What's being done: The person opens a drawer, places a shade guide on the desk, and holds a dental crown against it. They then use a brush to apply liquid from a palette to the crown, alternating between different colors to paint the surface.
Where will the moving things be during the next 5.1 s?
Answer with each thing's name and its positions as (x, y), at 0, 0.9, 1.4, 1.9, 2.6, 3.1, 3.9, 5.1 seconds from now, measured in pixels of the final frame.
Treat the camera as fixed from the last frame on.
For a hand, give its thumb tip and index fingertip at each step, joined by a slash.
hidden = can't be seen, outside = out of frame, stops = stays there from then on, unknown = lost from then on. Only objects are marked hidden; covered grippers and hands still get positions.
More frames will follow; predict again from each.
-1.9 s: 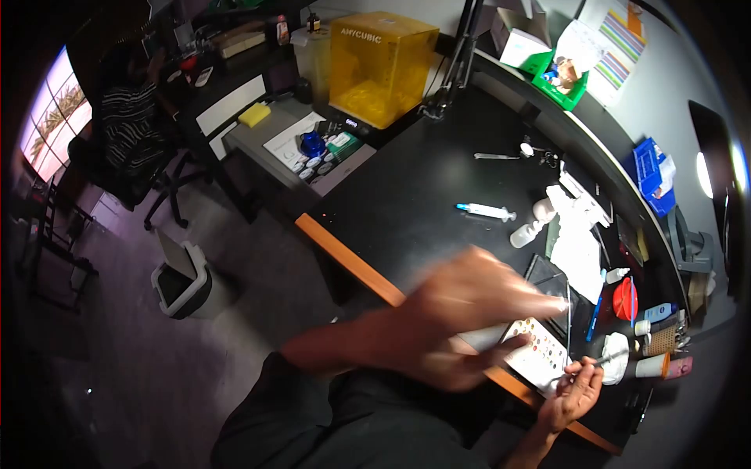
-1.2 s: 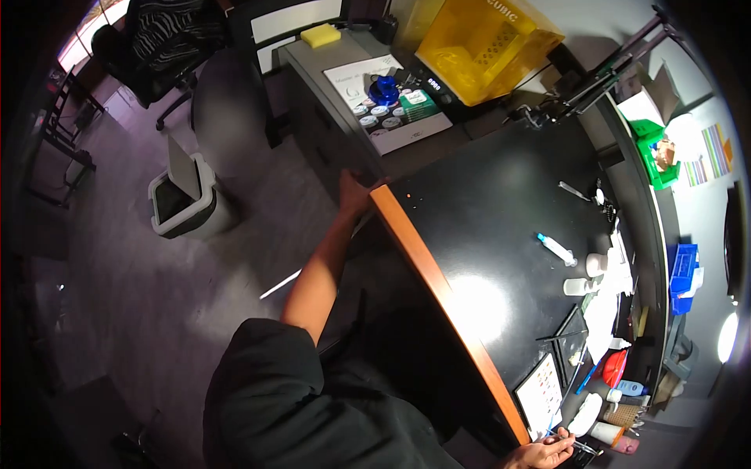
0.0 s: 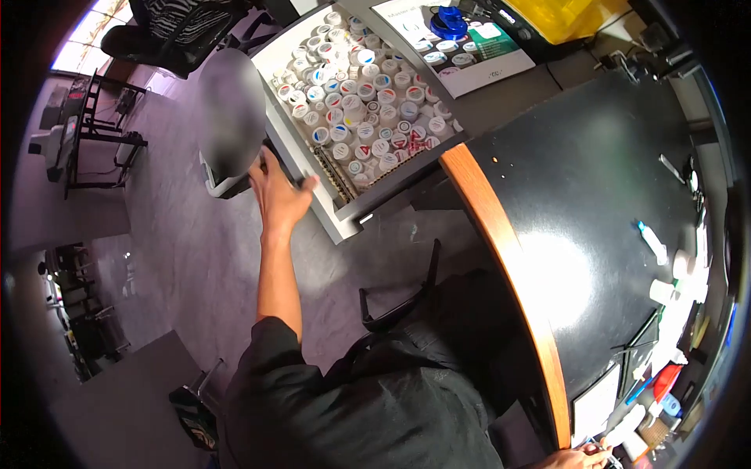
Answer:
gray drawer of small jars: (340, 123) (546, 274) stops
white dental shade guide: (332, 174) (332, 174) (332, 174) (330, 201) (348, 193) (564, 432) (588, 387) (595, 346)
left hand: (309, 179)/(283, 151) (312, 158)/(307, 148) (312, 157)/(306, 147) (323, 185)/(330, 177) (308, 176)/(320, 170) (505, 413)/(541, 377) (569, 350)/(585, 367) (576, 360)/(645, 329)
right hand: (608, 450)/(606, 447) (602, 448)/(604, 448) (603, 448)/(605, 448) (602, 459)/(604, 452) (599, 457)/(600, 448) (598, 452)/(597, 447) (591, 455)/(594, 447) (593, 457)/(594, 447)

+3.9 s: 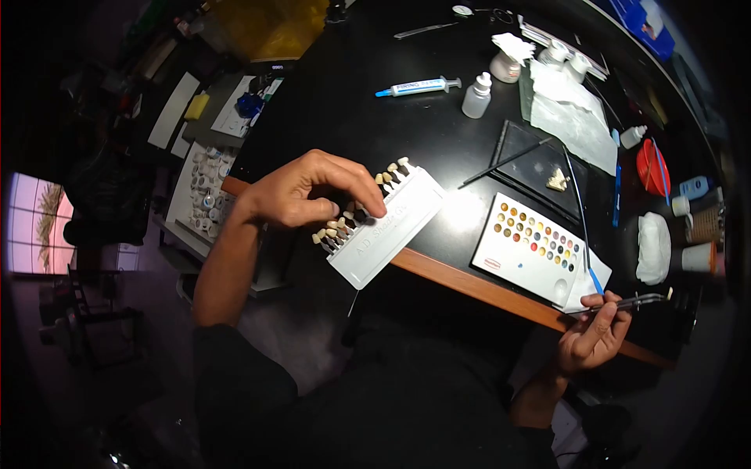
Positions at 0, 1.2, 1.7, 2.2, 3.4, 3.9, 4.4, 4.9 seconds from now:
gray drawer of small jars: (205, 197) (205, 197) (205, 197) (205, 197) (205, 197) (205, 197) (238, 217) (212, 195)
white dental shade guide: (381, 225) (375, 191) (384, 181) stops
single tooth shade tab: hidden hidden hidden hidden hidden (247, 297) (265, 283) (310, 274)
metal locking tweezers: (625, 303) (625, 303) (623, 300) (420, 161) (559, 204) (604, 244) (629, 241) (642, 247)
dental crown: (670, 293) (672, 293) (672, 288) (419, 112) (574, 163) (631, 202) (656, 196) (665, 208)
left hand: (320, 214)/(372, 215) (385, 222)/(387, 136) (361, 198)/(349, 143) (334, 201)/(329, 194) (240, 294)/(241, 296) (243, 300)/(246, 300) (260, 287)/(259, 290) (272, 294)/(269, 291)
right hand: (611, 306)/(607, 296) (616, 306)/(609, 296) (613, 304)/(606, 293) (413, 197)/(400, 210) (550, 246)/(523, 250) (600, 273)/(570, 271) (627, 261)/(609, 267) (636, 272)/(618, 277)

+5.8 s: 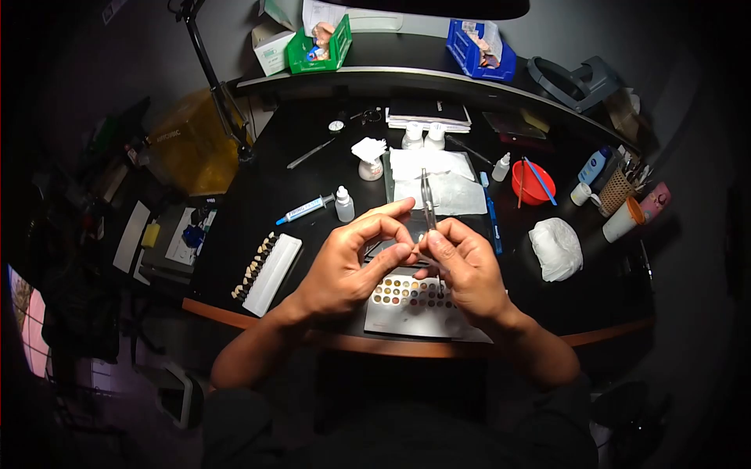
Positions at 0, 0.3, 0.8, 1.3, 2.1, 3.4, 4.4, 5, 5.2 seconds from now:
single tooth shade tab: (415, 247) (442, 221) (442, 220) (444, 232) (421, 261) (472, 232) hidden (470, 248) (470, 248)
metal locking tweezers: (428, 209) (430, 193) (423, 187) (386, 217) (388, 250) (377, 262) (352, 254) (380, 265) (390, 274)
dental crown: (424, 172) (420, 186) (415, 206) (410, 224) (398, 268) (382, 278) (356, 277) (391, 287) (400, 292)
thin black paintbrush: (384, 240) (384, 240) (384, 240) (384, 240) (384, 240) (384, 240) (359, 237) (535, 297) (519, 309)
left hand: (406, 252)/(408, 251) (435, 219)/(440, 217) (429, 217)/(427, 212) (378, 221)/(371, 232) (378, 249)/(367, 251) (366, 253)/(345, 246) (342, 244)/(321, 238) (366, 260)/(350, 252) (375, 269)/(360, 261)
right hand: (431, 235)/(422, 244) (422, 236)/(410, 227) (458, 226)/(451, 218) (464, 235)/(454, 227) (445, 268)/(421, 256) (484, 237)/(483, 239) (391, 222)/(380, 220) (499, 294)/(513, 286) (490, 299)/(497, 293)

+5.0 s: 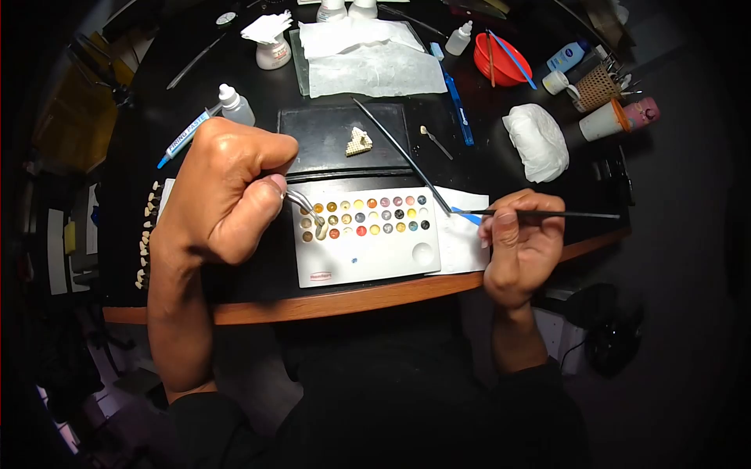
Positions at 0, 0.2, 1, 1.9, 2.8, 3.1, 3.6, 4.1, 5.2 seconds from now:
metal locking tweezers: (293, 197) (315, 207) (308, 198) (308, 193) (315, 196) (315, 196) (312, 193) (311, 192) (235, 197)
dental crown: (322, 230) (337, 234) (330, 226) (327, 216) (331, 216) (331, 217) (328, 214) (327, 213) (270, 229)
thin black paintbrush: (537, 213) (513, 223) (510, 267) (516, 288) (492, 286) (491, 287) (491, 287) (491, 286) (363, 153)
left hand: (267, 195)/(239, 188) (287, 206)/(260, 197) (279, 202)/(253, 192) (287, 182)/(254, 183) (292, 205)/(289, 179) (291, 205)/(287, 179) (287, 203)/(284, 177) (288, 201)/(284, 172) (226, 223)/(218, 200)
right hand: (494, 213)/(513, 202) (477, 218)/(488, 209) (487, 260)/(498, 256) (510, 265)/(515, 295) (460, 276)/(460, 270) (460, 278)/(459, 272) (460, 278)/(459, 272) (461, 275)/(459, 270) (318, 184)/(325, 192)

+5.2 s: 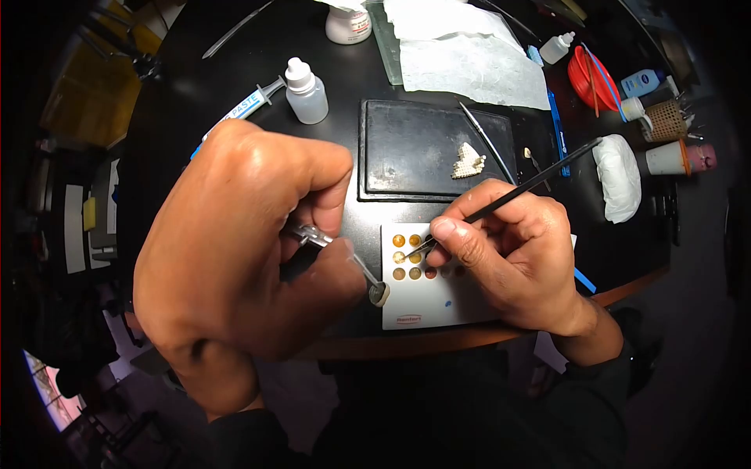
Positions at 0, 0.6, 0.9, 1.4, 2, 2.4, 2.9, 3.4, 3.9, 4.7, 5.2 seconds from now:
metal locking tweezers: (325, 242) (331, 237) (331, 236) (334, 233) (334, 233) (335, 233) (335, 228) (338, 225) (340, 224) (350, 223) (468, 231)
dental crown: (380, 294) (383, 289) (383, 287) (386, 283) (388, 282) (389, 282) (389, 277) (395, 272) (395, 270) (418, 264) (476, 244)
thin black paintbrush: (502, 200) (496, 206) (500, 207) (498, 210) (499, 210) (499, 207) (495, 201) (494, 201) (496, 204) (576, 205) (622, 304)
left hand: (311, 279)/(297, 244) (316, 284)/(303, 244) (322, 279)/(298, 240) (323, 275)/(304, 241) (323, 275)/(308, 240) (329, 277)/(308, 242) (330, 258)/(316, 232) (335, 240)/(306, 219) (337, 248)/(307, 219) (393, 251)/(406, 222) (469, 230)/(466, 230)
right hand: (434, 225)/(437, 232) (428, 240)/(428, 243) (432, 234)/(431, 240) (431, 239)/(430, 244) (436, 239)/(432, 247) (436, 235)/(435, 242) (431, 229)/(432, 238) (431, 231)/(429, 239) (429, 237)/(432, 242) (519, 210)/(520, 208) (581, 282)/(597, 274)

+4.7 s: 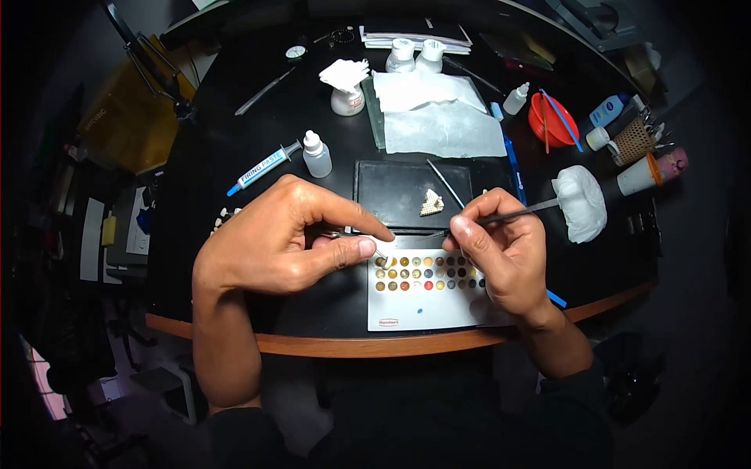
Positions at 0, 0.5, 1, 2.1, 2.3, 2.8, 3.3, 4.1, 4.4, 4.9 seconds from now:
metal locking tweezers: (343, 236) (417, 240) (437, 254) (438, 262) (438, 262) (439, 266) stops
dental crown: (385, 263) (423, 250) (443, 268) (445, 276) (444, 277) (443, 283) stops
thin black paintbrush: (499, 218) (542, 279) (542, 321) (532, 325) (532, 324) (533, 330) stops
left hand: (367, 251)/(378, 238) (416, 238)/(417, 242) (434, 256)/(456, 248) (424, 272)/(448, 250) (424, 274)/(449, 252) (428, 274)/(446, 260) stops
right hand: (454, 226)/(458, 226) (499, 265)/(504, 254) (478, 298)/(506, 303) (474, 298)/(500, 305) (473, 300)/(499, 308) (472, 306)/(499, 312) (477, 305)/(503, 310) (471, 309)/(498, 313) stops

